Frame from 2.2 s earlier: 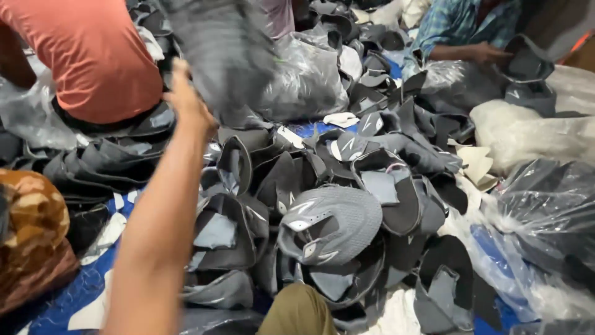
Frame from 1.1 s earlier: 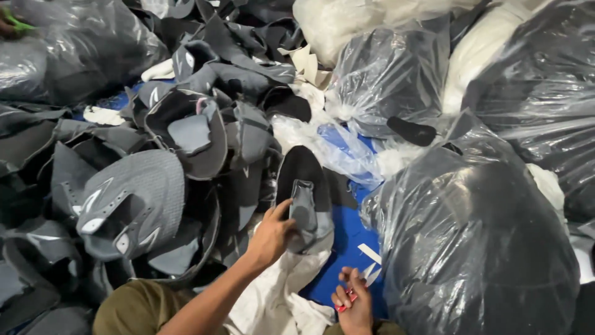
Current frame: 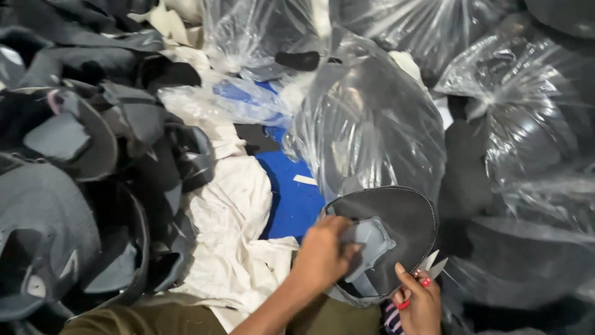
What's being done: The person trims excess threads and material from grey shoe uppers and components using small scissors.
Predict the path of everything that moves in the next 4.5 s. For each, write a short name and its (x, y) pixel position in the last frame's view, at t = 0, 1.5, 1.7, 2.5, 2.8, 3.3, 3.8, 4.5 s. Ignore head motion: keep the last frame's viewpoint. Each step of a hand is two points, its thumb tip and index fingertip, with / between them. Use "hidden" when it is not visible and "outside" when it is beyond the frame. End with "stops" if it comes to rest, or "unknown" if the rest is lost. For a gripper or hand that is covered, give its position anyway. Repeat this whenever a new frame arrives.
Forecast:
small red-handled scissors: (423, 276) (390, 260) (391, 257) (384, 254) (389, 261) (377, 258) (389, 242) (378, 246)
grey shoe upper: (379, 244) (379, 263) (378, 263) (371, 264) (364, 263) (374, 269) (372, 279) (366, 274)
left hand: (355, 245)/(350, 225) (372, 242)/(373, 241) (372, 243)/(373, 243) (365, 229)/(369, 236) (284, 218)/(255, 194) (358, 262)/(342, 231) (359, 272)/(345, 238) (338, 223)/(333, 232)
right hand: (400, 269)/(410, 277) (385, 269)/(398, 270) (386, 265)/(397, 267) (383, 264)/(394, 266) (384, 270)/(387, 273) (370, 266)/(375, 264) (388, 246)/(381, 253) (377, 251)/(372, 255)

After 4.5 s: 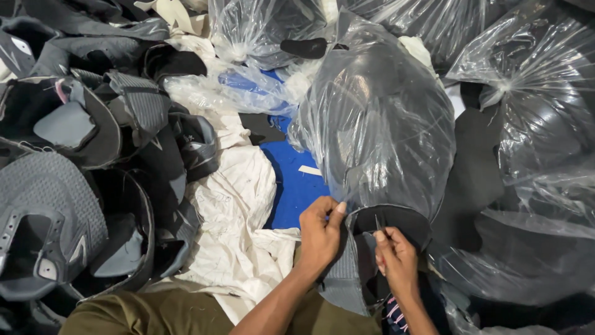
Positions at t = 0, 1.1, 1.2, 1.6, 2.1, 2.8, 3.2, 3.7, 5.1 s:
small red-handled scissors: (380, 231) (366, 224) (365, 224) (386, 236) (378, 242) (379, 240) (381, 240) (376, 227) (377, 221)
grey shoe upper: (367, 256) (371, 258) (370, 260) (366, 259) (366, 262) (366, 265) (366, 264) (370, 268) (365, 269)
left hand: (341, 205)/(335, 214) (325, 205)/(330, 214) (327, 208)/(331, 216) (313, 196)/(313, 205) (358, 218)/(353, 216) (341, 194)/(337, 197) (364, 213)/(361, 208) (359, 212)/(355, 212) (356, 235)/(337, 220)
right hand: (379, 236)/(374, 240) (368, 231)/(374, 241) (366, 228)/(373, 241) (387, 222)/(377, 232) (379, 230)/(369, 238) (381, 229)/(369, 238) (386, 229)/(372, 237) (376, 233)/(378, 246) (380, 223)/(370, 232)

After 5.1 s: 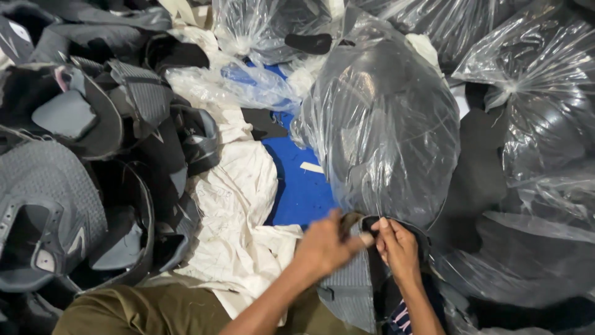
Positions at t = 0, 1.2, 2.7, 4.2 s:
small red-handled scissors: (381, 220) (438, 235) (442, 228) (448, 238)
grey shoe upper: (367, 268) (363, 239) (361, 232) (371, 243)
left hand: (360, 234)/(340, 217) (330, 197)/(328, 198) (299, 187)/(302, 202) (298, 206)/(303, 216)
right hand: (384, 221)/(373, 230) (414, 232)/(428, 238) (419, 226)/(429, 221) (424, 237)/(436, 236)

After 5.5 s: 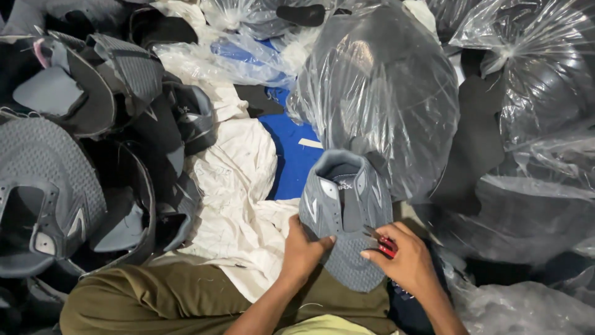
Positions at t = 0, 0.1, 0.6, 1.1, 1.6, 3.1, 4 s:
small red-handled scissors: (381, 242) (381, 242) (375, 250) (367, 248) (352, 240) (356, 211) (363, 217)
left hand: (329, 238)/(305, 212) (318, 234)/(293, 204) (332, 234)/(328, 233) (335, 236)/(332, 231) (334, 235)/(325, 237) (350, 226)/(334, 203) (347, 225)/(337, 214)
right hand: (367, 254)/(378, 235) (365, 257)/(375, 234) (368, 260)/(366, 239) (361, 256)/(371, 240) (346, 246)/(357, 235) (350, 215)/(358, 199) (360, 220)/(365, 211)

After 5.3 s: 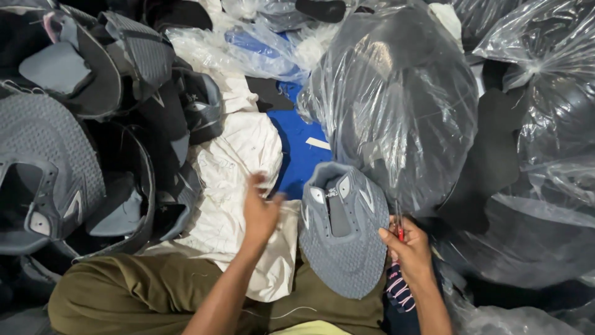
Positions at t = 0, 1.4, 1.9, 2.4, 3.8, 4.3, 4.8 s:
small red-handled scissors: (399, 226) (372, 252) hidden hidden (392, 236) hidden hidden
grey shoe upper: (344, 228) (357, 185) outside (432, 243) (451, 211) hidden hidden
white cloth: (232, 195) (232, 195) (232, 195) (232, 195) (262, 207) (253, 196) (280, 179)
left hand: (283, 194)/(266, 178) (337, 223)/(322, 181) (271, 175)/(277, 165) (215, 222)/(212, 211) (317, 242)/(299, 207) (309, 246)/(317, 221) (314, 250)/(317, 229)
right hand: (381, 234)/(384, 223) (360, 260)/(364, 227) (557, 305)/(564, 286) (440, 264)/(436, 259) (379, 224)/(383, 225) (297, 160)/(306, 151) (390, 179)/(392, 173)

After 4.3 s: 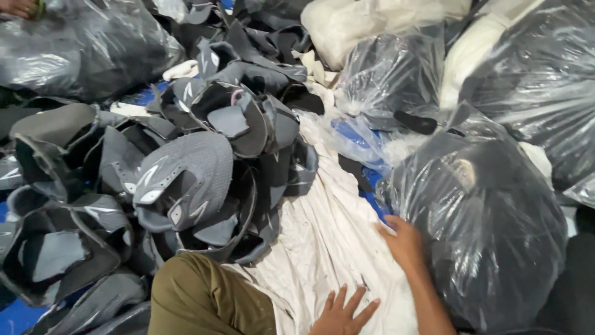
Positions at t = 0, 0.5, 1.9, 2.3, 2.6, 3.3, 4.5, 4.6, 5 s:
small red-handled scissors: hidden hidden hidden hidden hidden (367, 240) (362, 256) (358, 257) (356, 250)
white cloth: (335, 247) (356, 244) (354, 246) (386, 284) stops
grey shoe upper with pink scrap: (231, 119) (231, 119) (231, 119) (231, 119) (235, 137) (319, 208) (334, 230) (331, 230) (328, 228)
grey shoe upper with white logos: (183, 180) (183, 180) (183, 180) (186, 187) (201, 205) (214, 204) (223, 202) stops
left hand: (360, 322)/(377, 300) (365, 328)/(375, 307) (320, 258)/(318, 232) (265, 194)/(239, 171) (265, 201)/(257, 196) (276, 242)/(274, 229) (354, 218)/(350, 198) (357, 222)/(350, 197) (350, 209)/(352, 205)
right hand: (378, 233)/(388, 229) (465, 295)/(469, 290) (400, 305)/(401, 309) (290, 205)/(293, 208) (264, 135)/(277, 133) (346, 237)/(356, 247) (344, 250)/(357, 261) (341, 252)/(352, 261) (337, 249)/(349, 258)

